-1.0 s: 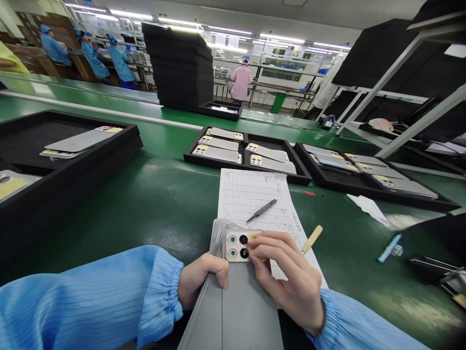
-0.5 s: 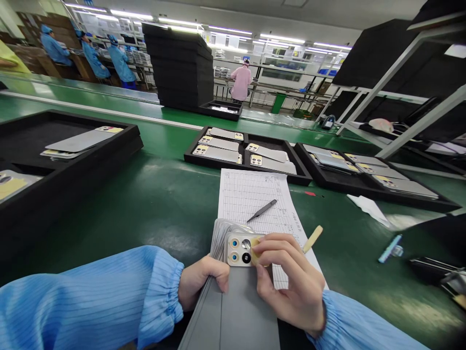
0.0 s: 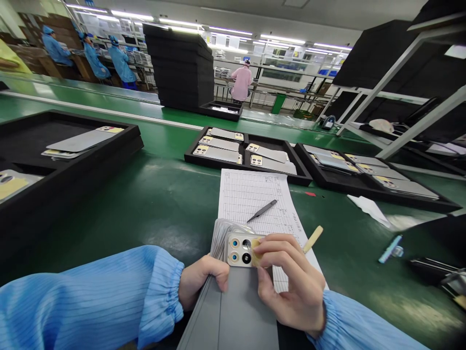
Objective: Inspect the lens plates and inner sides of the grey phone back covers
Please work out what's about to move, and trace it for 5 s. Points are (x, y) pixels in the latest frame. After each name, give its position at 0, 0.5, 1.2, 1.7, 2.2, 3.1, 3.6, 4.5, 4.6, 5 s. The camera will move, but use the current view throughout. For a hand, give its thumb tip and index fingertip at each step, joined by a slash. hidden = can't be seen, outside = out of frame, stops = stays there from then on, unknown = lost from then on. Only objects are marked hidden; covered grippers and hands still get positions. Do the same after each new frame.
stack of grey phone back covers: (216, 297) (216, 296) (215, 297) (215, 296) (219, 291) (214, 268) (217, 278) (220, 290) (220, 291) (224, 295)
grey phone back cover: (248, 304) (248, 303) (247, 304) (248, 303) (252, 298) (278, 264) (273, 289) (268, 303) (268, 304) (276, 312)
grey phone back cover: hidden hidden hidden hidden hidden (227, 270) (231, 281) (237, 297) (238, 297) (243, 303)
left hand: (222, 285)/(245, 281) (222, 285)/(248, 277) (222, 287)/(249, 277) (223, 286)/(253, 274) (231, 281)/(251, 262) (224, 244)/(247, 245) (229, 254)/(254, 256) (239, 279)/(257, 262) (241, 280)/(259, 262) (248, 292)/(267, 273)
right hand: (265, 267)/(264, 274) (266, 268)/(261, 275) (257, 278)/(245, 278) (258, 294)/(243, 296) (253, 251)/(266, 240) (281, 217)/(286, 205) (264, 238)/(253, 230) (244, 264)/(242, 251) (244, 263)/(243, 250) (246, 255)/(242, 251)

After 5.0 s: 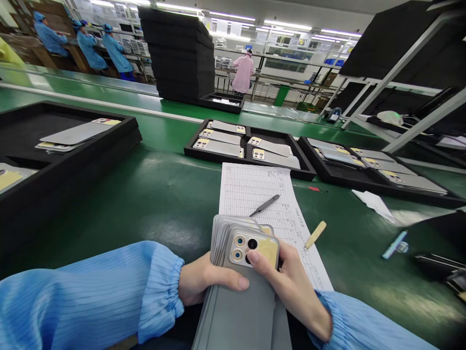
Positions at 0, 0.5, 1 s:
stack of grey phone back covers: (226, 292) (224, 292) (225, 264)
grey phone back cover: (245, 299) (244, 298) (278, 270)
left hand: (250, 289)/(269, 270) (249, 286)/(272, 270) (235, 252)/(250, 239)
right hand: (248, 251)/(244, 246) (256, 247)/(245, 251) (287, 224)/(269, 218)

